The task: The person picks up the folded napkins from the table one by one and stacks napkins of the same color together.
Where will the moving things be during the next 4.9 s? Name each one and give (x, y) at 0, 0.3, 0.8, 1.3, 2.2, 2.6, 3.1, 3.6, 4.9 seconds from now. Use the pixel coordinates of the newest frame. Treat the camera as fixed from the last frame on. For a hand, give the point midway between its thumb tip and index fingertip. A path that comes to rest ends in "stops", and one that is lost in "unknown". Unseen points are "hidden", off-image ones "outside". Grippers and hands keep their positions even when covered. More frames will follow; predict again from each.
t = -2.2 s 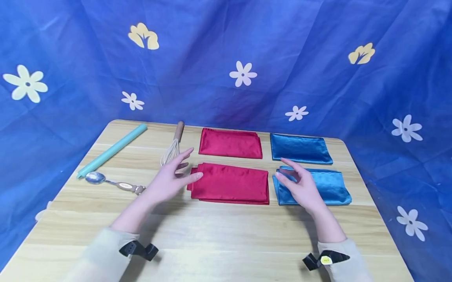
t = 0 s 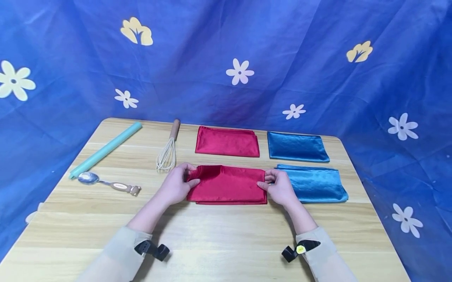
folded red satin napkin: (227, 185) (227, 186) (228, 185) (229, 181) (230, 172) (231, 164) (229, 156) (226, 149) (227, 142)
left hand: (185, 176) (185, 176) (188, 179) (187, 173) (185, 165) (187, 159) (186, 152) (181, 145) (186, 135)
right hand: (248, 181) (247, 182) (249, 182) (252, 176) (253, 167) (254, 160) (253, 151) (249, 142) (245, 140)

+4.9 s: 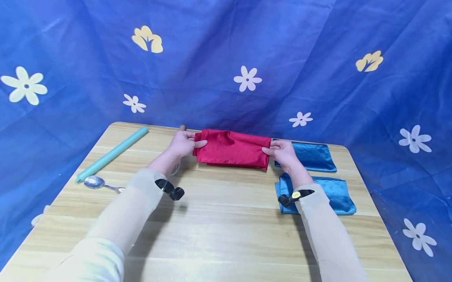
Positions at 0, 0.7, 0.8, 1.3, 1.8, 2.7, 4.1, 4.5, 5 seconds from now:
left hand: (192, 140) (192, 141) (192, 140) (195, 143) (188, 140) (180, 133) (199, 143) (202, 144) (195, 141)

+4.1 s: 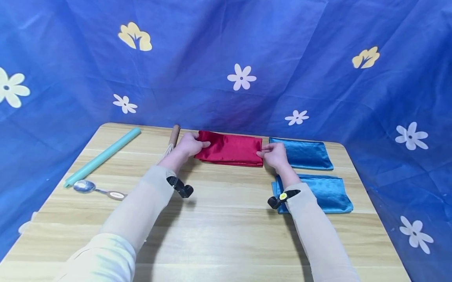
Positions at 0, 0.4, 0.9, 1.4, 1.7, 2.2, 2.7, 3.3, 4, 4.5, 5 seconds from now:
left hand: (193, 144) (196, 145) (189, 142) (182, 141) (181, 142) (175, 135) (179, 137) (188, 140) (214, 151) (234, 166) (259, 186)
right hand: (247, 150) (247, 150) (244, 148) (246, 150) (246, 151) (247, 152) (254, 151) (268, 154) (300, 166) (322, 178) (333, 186)

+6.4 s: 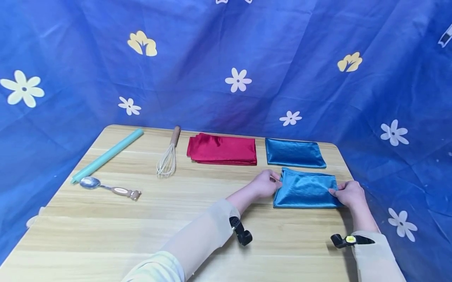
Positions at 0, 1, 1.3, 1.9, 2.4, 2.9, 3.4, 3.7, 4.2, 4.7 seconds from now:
folded blue satin napkin: (307, 190) (303, 189) (301, 190) (302, 190) (301, 190) (302, 187) (304, 180) (304, 173) (302, 164) (300, 158)
left hand: (270, 183) (263, 179) (261, 180) (260, 181) (260, 182) (261, 180) (260, 172) (261, 166) (257, 157) (257, 152)
right hand: (324, 193) (318, 189) (314, 188) (317, 183) (317, 185) (321, 185) (325, 177) (325, 169) (321, 161) (317, 156)

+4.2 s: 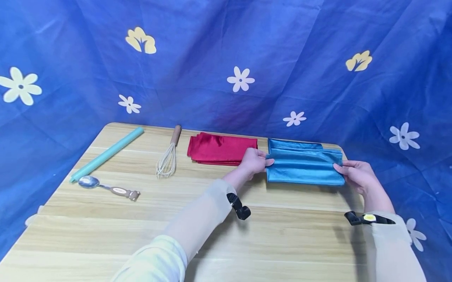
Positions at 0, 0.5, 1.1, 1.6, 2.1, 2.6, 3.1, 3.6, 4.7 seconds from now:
folded blue satin napkin: (305, 167) (303, 160) (301, 154) (301, 151) (300, 154) (301, 150) (299, 153) stops
left hand: (259, 158) (258, 153) (260, 144) (260, 143) (261, 148) (261, 148) (260, 148) (260, 151) (259, 153)
right hand: (326, 164) (321, 158) (319, 153) (319, 150) (317, 153) (319, 148) (317, 152) (315, 155) (318, 156)

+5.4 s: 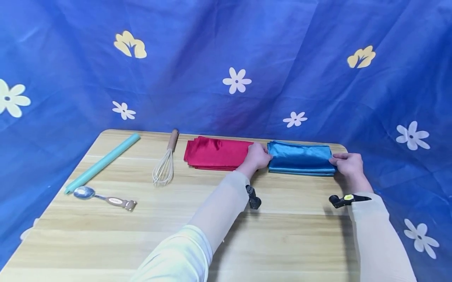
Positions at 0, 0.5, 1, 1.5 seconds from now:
left hand: (259, 157) (256, 144) (245, 129) (228, 119)
right hand: (322, 157) (327, 155) (316, 140) (296, 130)

